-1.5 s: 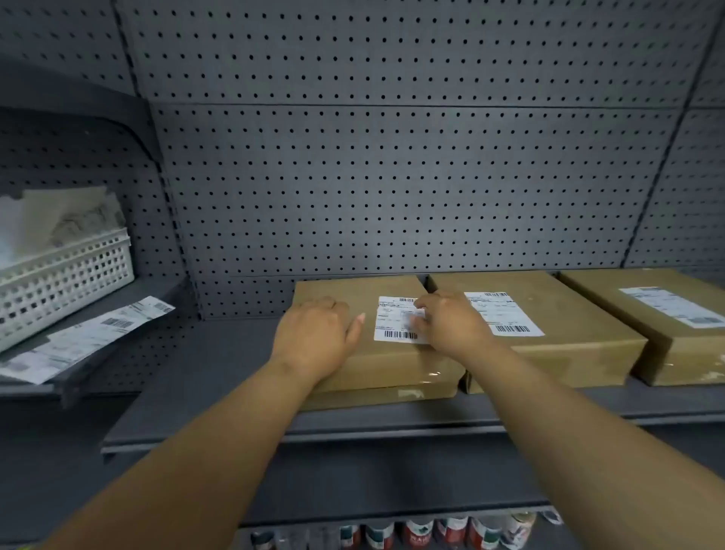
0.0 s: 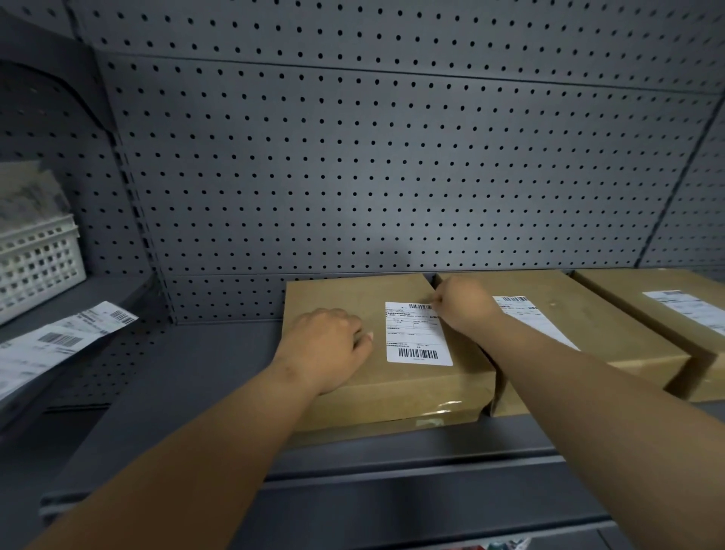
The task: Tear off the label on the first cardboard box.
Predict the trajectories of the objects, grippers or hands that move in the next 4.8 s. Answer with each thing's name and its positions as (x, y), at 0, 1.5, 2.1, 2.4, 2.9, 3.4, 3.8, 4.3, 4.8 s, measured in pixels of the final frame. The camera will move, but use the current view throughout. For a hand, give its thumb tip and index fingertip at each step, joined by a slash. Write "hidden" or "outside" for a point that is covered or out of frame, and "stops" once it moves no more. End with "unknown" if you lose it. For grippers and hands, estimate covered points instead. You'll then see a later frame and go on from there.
white barcode shipping label: (417, 333) (414, 342) (486, 294) (451, 263) (409, 241) (365, 273) (344, 289) (338, 289) (336, 287)
left hand: (369, 324)/(358, 333) (371, 326)/(356, 335) (374, 330)/(360, 330) (371, 326)/(357, 331) (411, 233)/(398, 212) (389, 260)/(358, 277) (351, 281)/(333, 284) (341, 282)/(328, 282) (339, 280)/(326, 283)
right hand: (445, 299)/(439, 309) (383, 298)/(386, 298) (499, 250)/(494, 250) (465, 206)/(468, 213) (427, 220)/(411, 237) (431, 300)/(429, 303) (421, 312)/(421, 316) (421, 296)/(422, 305) (422, 298)/(423, 305)

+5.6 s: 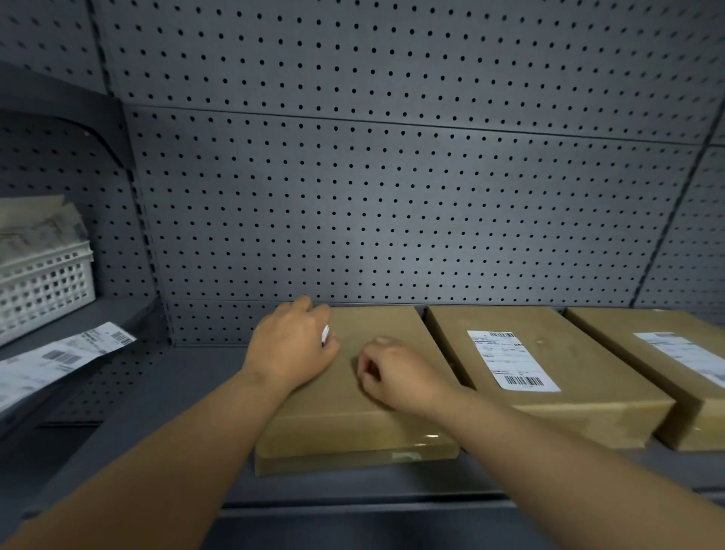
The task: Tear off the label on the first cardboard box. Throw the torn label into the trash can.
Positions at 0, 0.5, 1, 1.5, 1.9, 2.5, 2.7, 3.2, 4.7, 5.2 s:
white barcode shipping label: (325, 335) (325, 338) (322, 335) (306, 329) (318, 329) (453, 323) (529, 328) (659, 338) outside outside
left hand: (332, 327)/(319, 325) (332, 330)/(318, 330) (330, 327)/(316, 328) (313, 321)/(299, 325) (325, 320)/(309, 323) (461, 314)/(443, 318) (549, 318)/(514, 314) (687, 322)/(636, 312) outside outside
right hand: (363, 367)/(361, 369) (380, 382)/(377, 383) (369, 366)/(367, 370) (374, 319)/(378, 330) (398, 372)/(397, 375) (553, 327)/(544, 332) (618, 335)/(609, 339) (708, 336)/(694, 339) outside outside

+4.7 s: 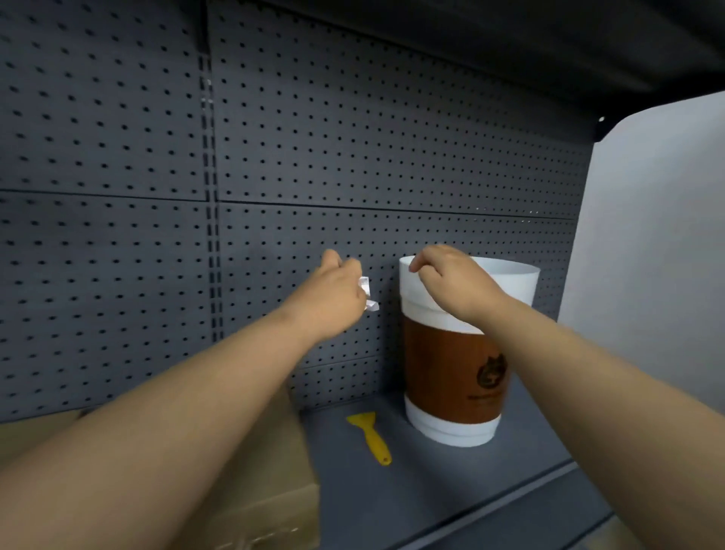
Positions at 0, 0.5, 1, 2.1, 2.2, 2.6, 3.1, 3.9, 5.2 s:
white barcode shipping label: (367, 294) (468, 237) (466, 258) hidden hidden (473, 274) hidden hidden hidden
left hand: (355, 279)/(349, 295) (455, 219)/(453, 228) (474, 244)/(466, 247) (456, 271)/(449, 276) (458, 273)/(454, 280) (461, 268)/(455, 279) (456, 269)/(442, 275) (450, 245)/(441, 255) outside
right hand: (424, 262)/(412, 267) (513, 228)/(494, 234) (497, 246)/(488, 248) (484, 254)/(478, 252) (483, 254)/(477, 252) (488, 254)/(480, 254) (490, 255)/(483, 257) (490, 252)/(484, 256) (80, 391)/(93, 402)

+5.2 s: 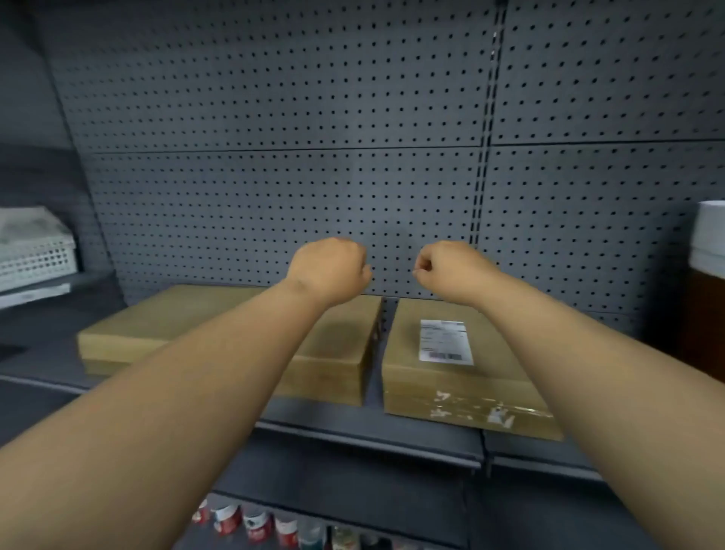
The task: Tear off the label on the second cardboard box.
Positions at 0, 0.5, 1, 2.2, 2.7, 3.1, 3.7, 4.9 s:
left hand: (362, 257)/(347, 271) (252, 283)/(237, 294) (248, 287)/(243, 291) (245, 306)/(238, 315) (258, 303)/(256, 312) stops
right hand: (418, 267)/(420, 277) (327, 308)/(331, 313) (321, 310)/(321, 317) (286, 334)/(282, 340) (303, 311)/(307, 320) (309, 301)/(316, 314) (285, 297)/(277, 306) (281, 308)/(284, 312)

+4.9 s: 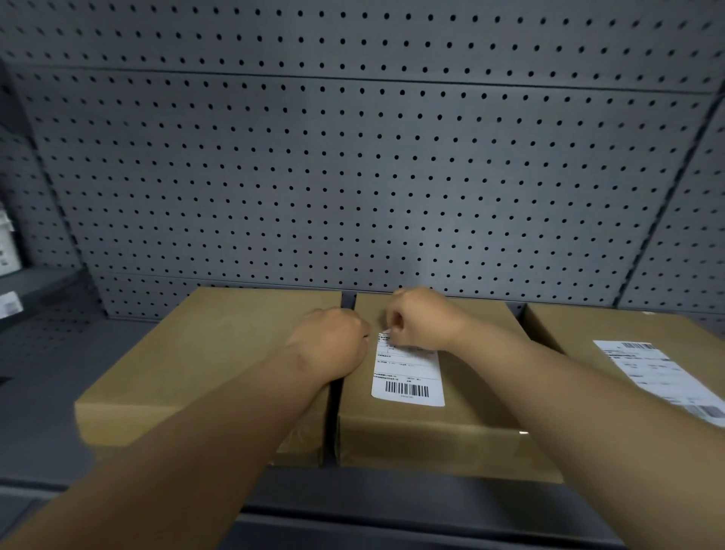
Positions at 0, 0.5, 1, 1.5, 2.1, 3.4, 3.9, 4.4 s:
left hand: (365, 324)/(360, 331) (364, 328)/(359, 337) (364, 331)/(359, 337) (364, 329)/(361, 337) (364, 330)/(359, 337) (351, 284)/(378, 261) (367, 302)/(344, 316) (368, 332)/(357, 332)
right hand: (397, 330)/(399, 335) (379, 339)/(374, 318) (386, 323)/(385, 328) (387, 329)/(380, 328) (434, 315)/(434, 316) (431, 271)/(419, 253) (405, 327)/(387, 314) (390, 348)/(384, 346)

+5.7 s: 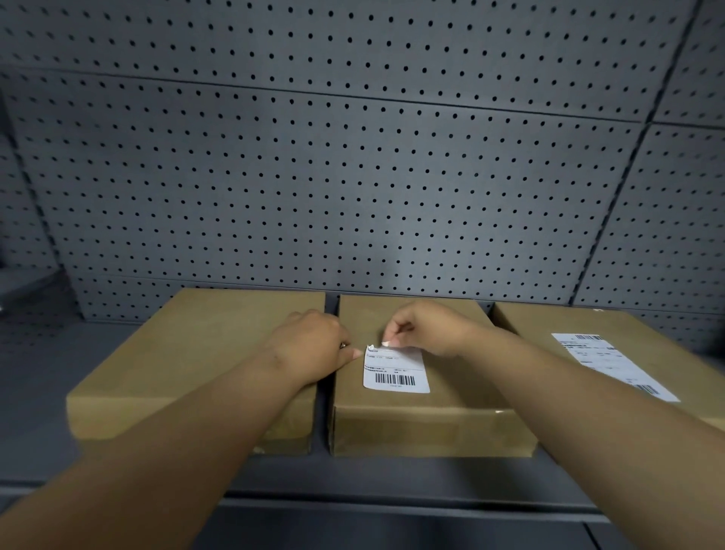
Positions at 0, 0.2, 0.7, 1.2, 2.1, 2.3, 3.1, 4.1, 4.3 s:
white barcode shipping label: (395, 369) (394, 369) (395, 370) (395, 370) (395, 370) (395, 370) (368, 357) (458, 234) (416, 263)
left hand: (362, 344)/(340, 345) (362, 342)/(343, 342) (360, 342)/(335, 348) (383, 285)/(364, 306) (339, 289)/(359, 261) (329, 302)/(350, 300) (352, 356)/(347, 360) (354, 356)/(353, 358) (367, 351)/(350, 339)
right hand: (389, 341)/(386, 343) (393, 343)/(388, 346) (463, 308)/(463, 313) (400, 281)/(387, 284) (408, 301)/(404, 281) (392, 355)/(385, 348) (378, 369)/(374, 371) (476, 237)/(481, 257) (422, 256)/(429, 268)

